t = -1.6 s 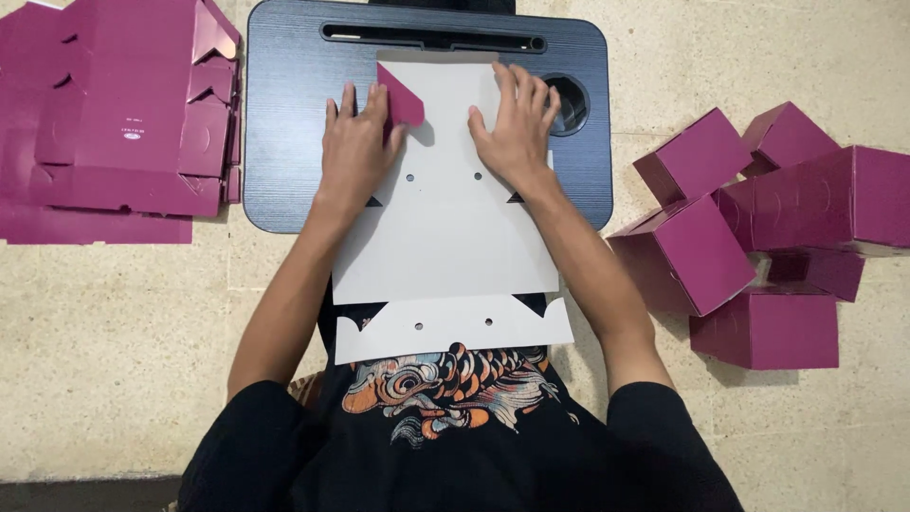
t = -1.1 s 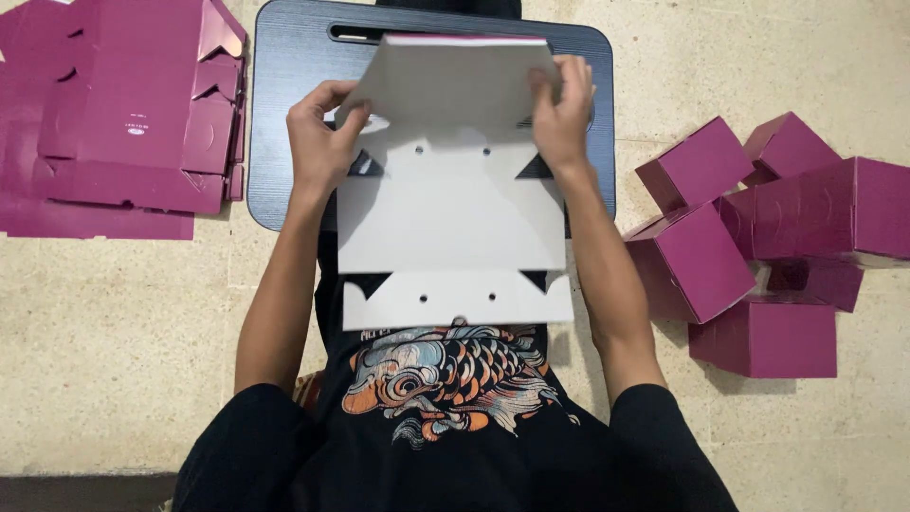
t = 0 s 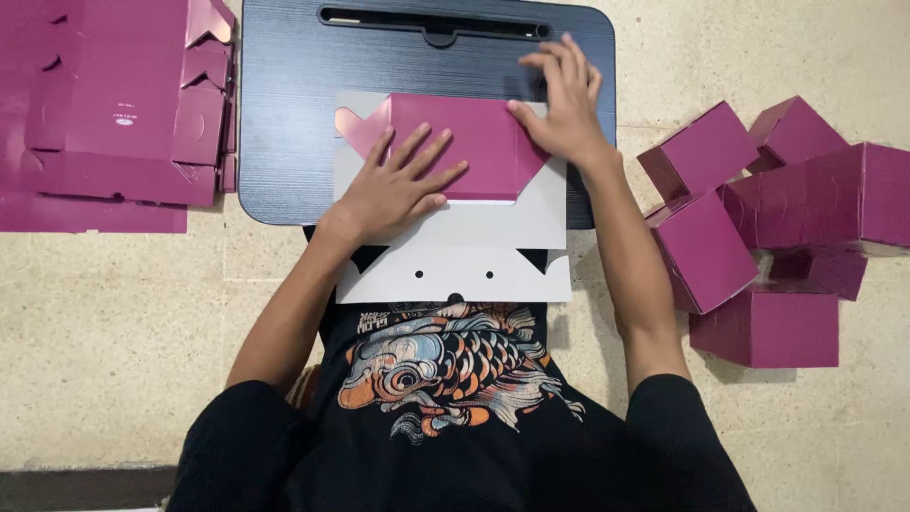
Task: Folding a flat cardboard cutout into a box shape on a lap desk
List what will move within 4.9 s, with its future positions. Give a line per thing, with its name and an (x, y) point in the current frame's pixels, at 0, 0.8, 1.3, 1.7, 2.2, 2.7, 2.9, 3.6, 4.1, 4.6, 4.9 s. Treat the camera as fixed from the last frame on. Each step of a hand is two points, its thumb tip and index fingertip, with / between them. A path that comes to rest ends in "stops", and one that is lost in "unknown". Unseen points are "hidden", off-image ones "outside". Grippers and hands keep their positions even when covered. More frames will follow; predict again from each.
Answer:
left hand: (445, 201)/(467, 162) (445, 196)/(468, 164) (449, 196)/(457, 144) (449, 202)/(463, 151) (447, 198)/(458, 150) (451, 196)/(461, 147) (451, 196)/(462, 146) (450, 198)/(467, 156) (452, 195)/(463, 155) (452, 197)/(461, 147) (453, 197)/(463, 147)
right hand: (507, 105)/(522, 64) (392, 91)/(391, 38) (502, 101)/(487, 29) (476, 100)/(458, 29) (392, 95)/(372, 25) (430, 98)/(419, 24) (479, 103)/(473, 29) (445, 98)/(435, 25) (381, 91)/(385, 23) (502, 99)/(523, 29) (480, 95)/(498, 13)

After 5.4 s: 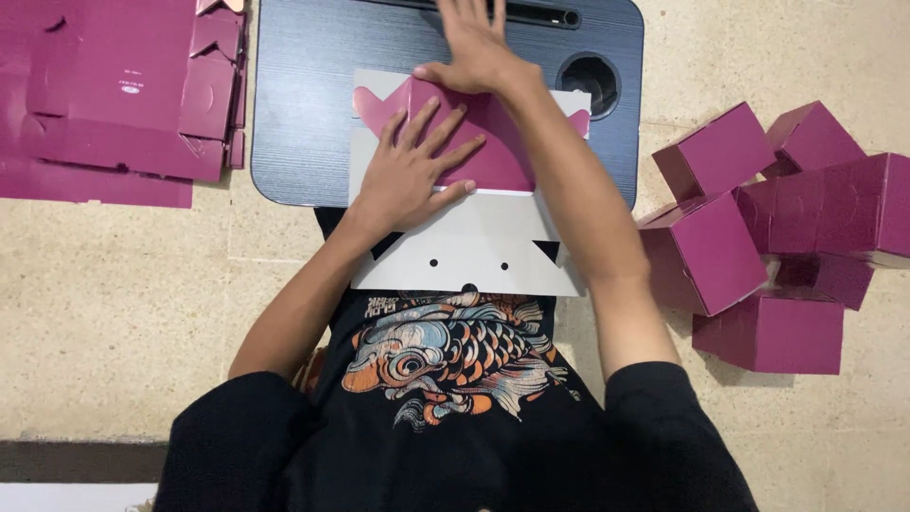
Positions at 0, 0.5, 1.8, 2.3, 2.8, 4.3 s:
white and magenta cardboard box cutout: (468, 185) (465, 183) (465, 154) (463, 150) (461, 150) (459, 143)
left hand: (474, 185)/(483, 135) (478, 199)/(485, 128) (493, 68)/(507, 7) (514, 192)/(530, 132) (513, 190)/(524, 137) (493, 108)/(511, 72)
right hand: (415, 74)/outside (562, 111)/(586, 61) (542, 141)/(608, 70) (552, 135)/(582, 87) (553, 133)/(579, 114) (523, 115)/(607, 37)

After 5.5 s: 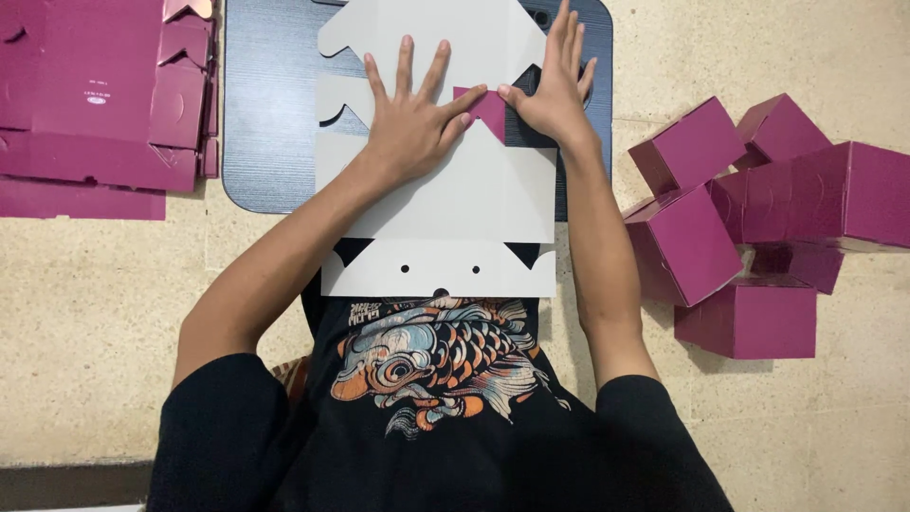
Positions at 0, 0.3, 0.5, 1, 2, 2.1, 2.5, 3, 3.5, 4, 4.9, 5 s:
left hand: (473, 117)/(486, 84) (474, 118)/(483, 77) (474, 118)/(483, 77) (478, 126)/(485, 83) (478, 121)/(480, 76) (479, 120)/(479, 73) (476, 124)/(483, 81) (476, 120)/(481, 79) (471, 130)/(486, 93) (472, 123)/(485, 83) (469, 132)/(484, 87) (472, 135)/(467, 69)
right hand: (491, 87)/(565, 6) (500, 105)/(552, 20) (487, 134)/(545, 46) (499, 88)/(558, 3) (493, 87)/(553, 6) (489, 99)/(550, 13) (484, 116)/(559, 27) (493, 130)/(538, 31) (487, 114)/(555, 24) (494, 104)/(549, 15) (492, 120)/(543, 24) (481, 130)/(542, 41)

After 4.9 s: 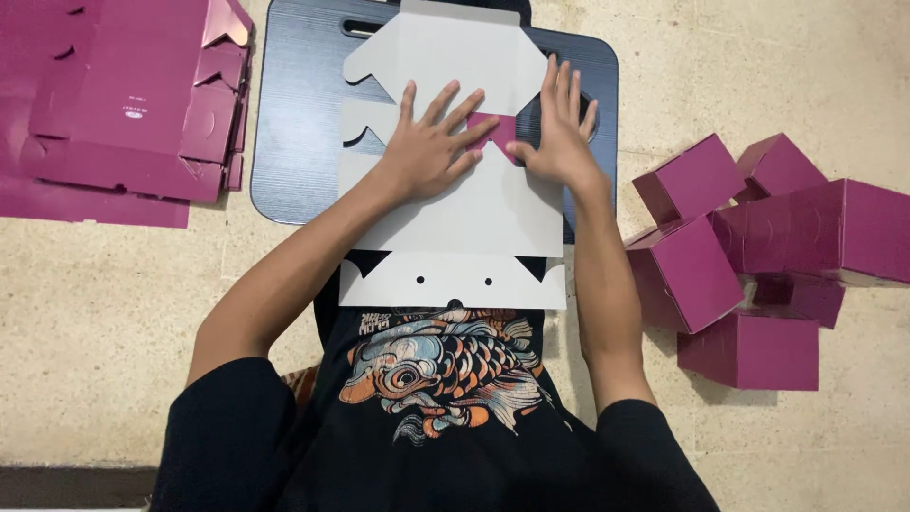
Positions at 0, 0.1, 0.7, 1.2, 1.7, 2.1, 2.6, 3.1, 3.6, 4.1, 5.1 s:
left hand: (483, 154)/(498, 113) (486, 157)/(483, 97) (478, 148)/(496, 113) (473, 121)/(473, 72) (477, 158)/(487, 112) (401, 113)/(357, 59) (373, 101)/(374, 75) (433, 157)/(440, 126) (410, 138)/(418, 116) (410, 151)/(421, 119) (409, 137)/(423, 104)
right hand: (504, 144)/(555, 59) (494, 153)/(554, 74) (508, 126)/(562, 48) (450, 214)/(447, 180) (467, 176)/(473, 123) (473, 174)/(477, 127) (474, 175)/(476, 128) (472, 166)/(462, 116) (464, 167)/(441, 135) (462, 166)/(442, 135) (463, 152)/(443, 123)

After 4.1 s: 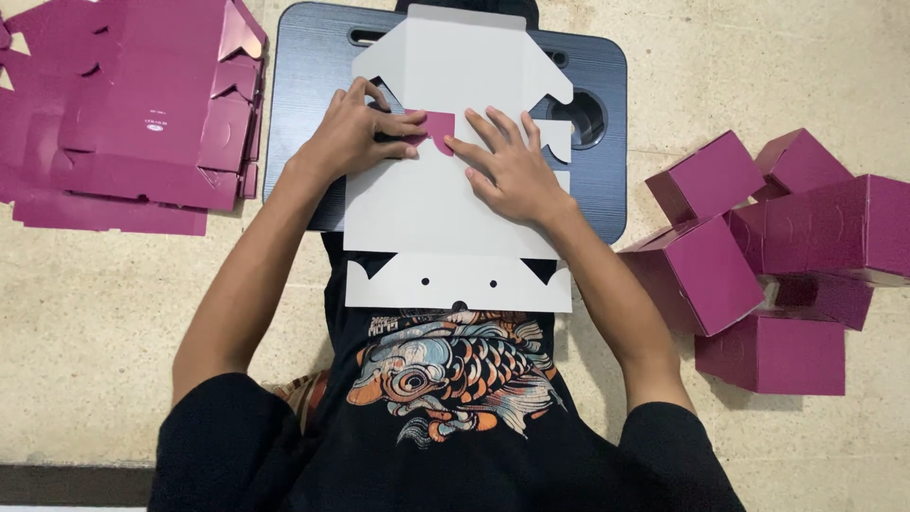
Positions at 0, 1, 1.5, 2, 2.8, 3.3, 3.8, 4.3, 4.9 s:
white and magenta cardboard box cutout: (459, 162) (460, 155) (459, 153) (460, 154) (461, 156) (464, 152) (462, 138) stops
left hand: (415, 156)/(426, 124) (414, 142)/(428, 109) (413, 135)/(431, 114) (419, 157)/(409, 148) (455, 167)/(440, 114) (448, 195)/(437, 137) (448, 205)/(436, 152) (507, 220)/(503, 177) (501, 222)/(511, 185)
right hand: (467, 170)/(446, 140) (467, 156)/(447, 128) (463, 160)/(446, 131) (463, 160)/(449, 132) (464, 159)/(451, 131) (491, 142)/(465, 127) (488, 116)/(477, 111) (569, 172)/(581, 171) (554, 193)/(572, 173)

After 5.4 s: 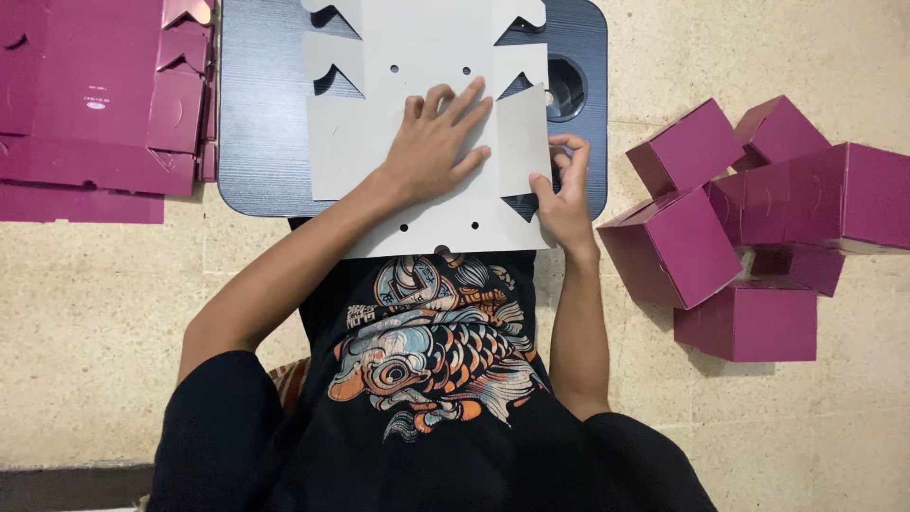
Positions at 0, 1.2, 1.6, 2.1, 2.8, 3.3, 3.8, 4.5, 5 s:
left hand: (488, 150)/(490, 101) (489, 143)/(487, 87) (491, 162)/(487, 90) (471, 139)/(497, 92) (476, 136)/(494, 90) (477, 145)/(494, 90) (481, 134)/(491, 85) stops
right hand: (538, 176)/(553, 144) (485, 181)/(542, 109) (489, 139)/(550, 59) (496, 97)/(552, 21) (482, 169)/(541, 88) (496, 99)/(547, 23) (479, 186)/(526, 88) (494, 107)/(541, 22) (487, 166)/(522, 75)

